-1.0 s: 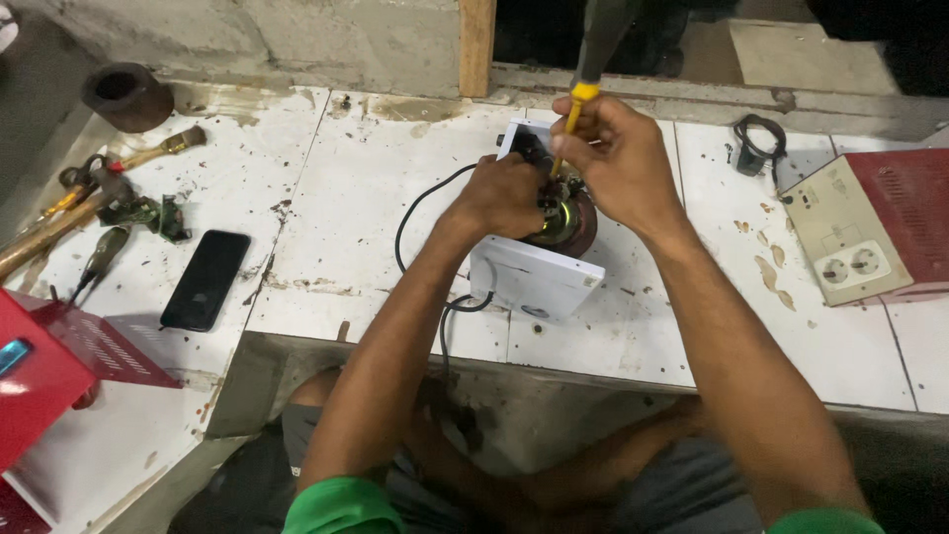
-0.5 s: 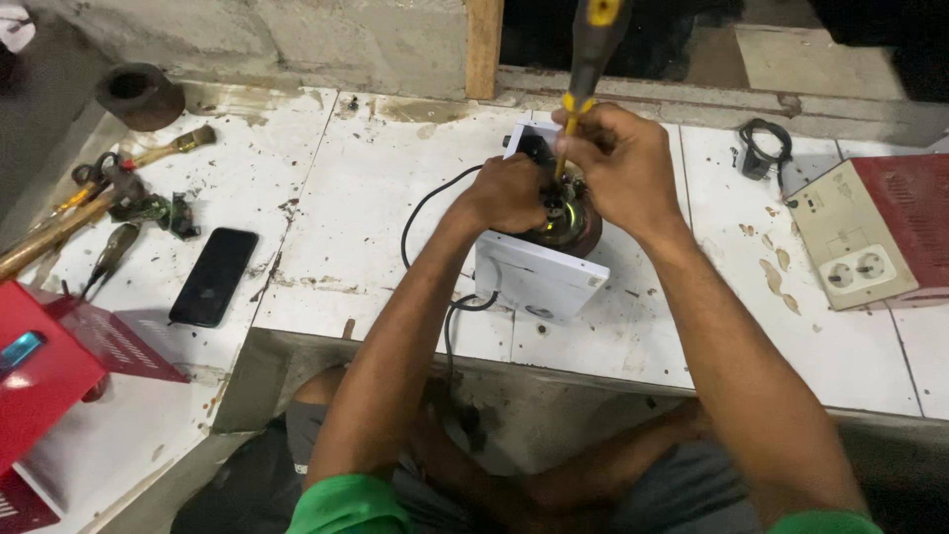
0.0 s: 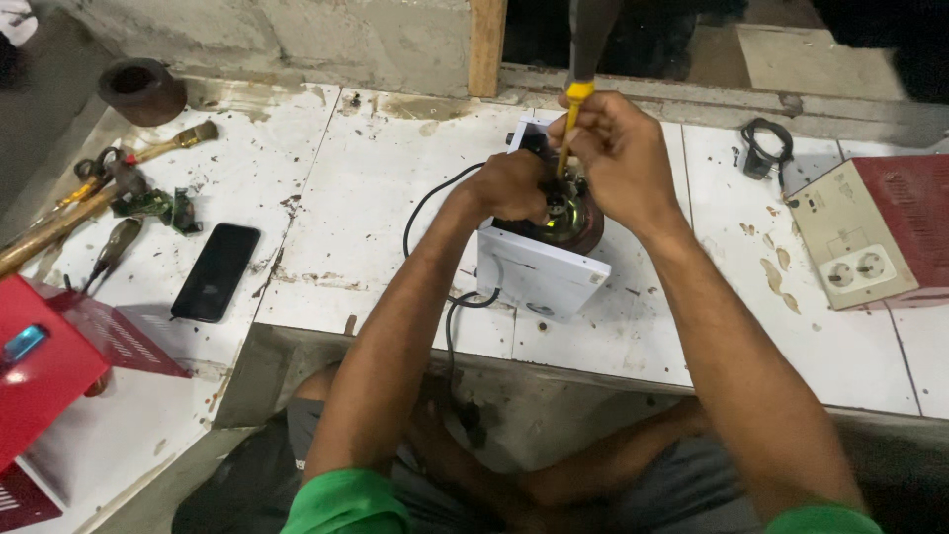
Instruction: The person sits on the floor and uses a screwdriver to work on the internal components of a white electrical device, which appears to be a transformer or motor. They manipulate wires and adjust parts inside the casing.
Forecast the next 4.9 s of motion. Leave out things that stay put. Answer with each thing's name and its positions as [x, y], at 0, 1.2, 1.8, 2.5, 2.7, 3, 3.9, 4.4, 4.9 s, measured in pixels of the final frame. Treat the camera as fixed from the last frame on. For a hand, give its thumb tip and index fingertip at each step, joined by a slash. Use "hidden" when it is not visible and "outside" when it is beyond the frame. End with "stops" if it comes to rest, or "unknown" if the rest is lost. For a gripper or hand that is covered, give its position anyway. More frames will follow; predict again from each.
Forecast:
yellow and black screwdriver-like tool: [580, 89] [602, 83] [618, 89] [832, 104] [868, 206] [687, 246] hidden hidden [673, 231]
small black electrical component: hidden hidden hidden [593, 155] [650, 145] [679, 195] [670, 228] [652, 233] [648, 234]
left hand: [543, 221]/[541, 200] [542, 190]/[547, 203] [552, 200]/[557, 203] [593, 168]/[616, 140] [643, 163]/[667, 137] [694, 206]/[710, 192] [665, 224]/[691, 209] [672, 186]/[667, 194] [587, 185]/[608, 170]
right hand: [564, 135]/[561, 106] [578, 126]/[575, 103] [585, 125]/[583, 108] [744, 121]/[759, 105] [798, 207]/[811, 193] [691, 277]/[682, 263] [666, 263]/[678, 237] [652, 243]/[665, 221] [642, 261]/[665, 245]

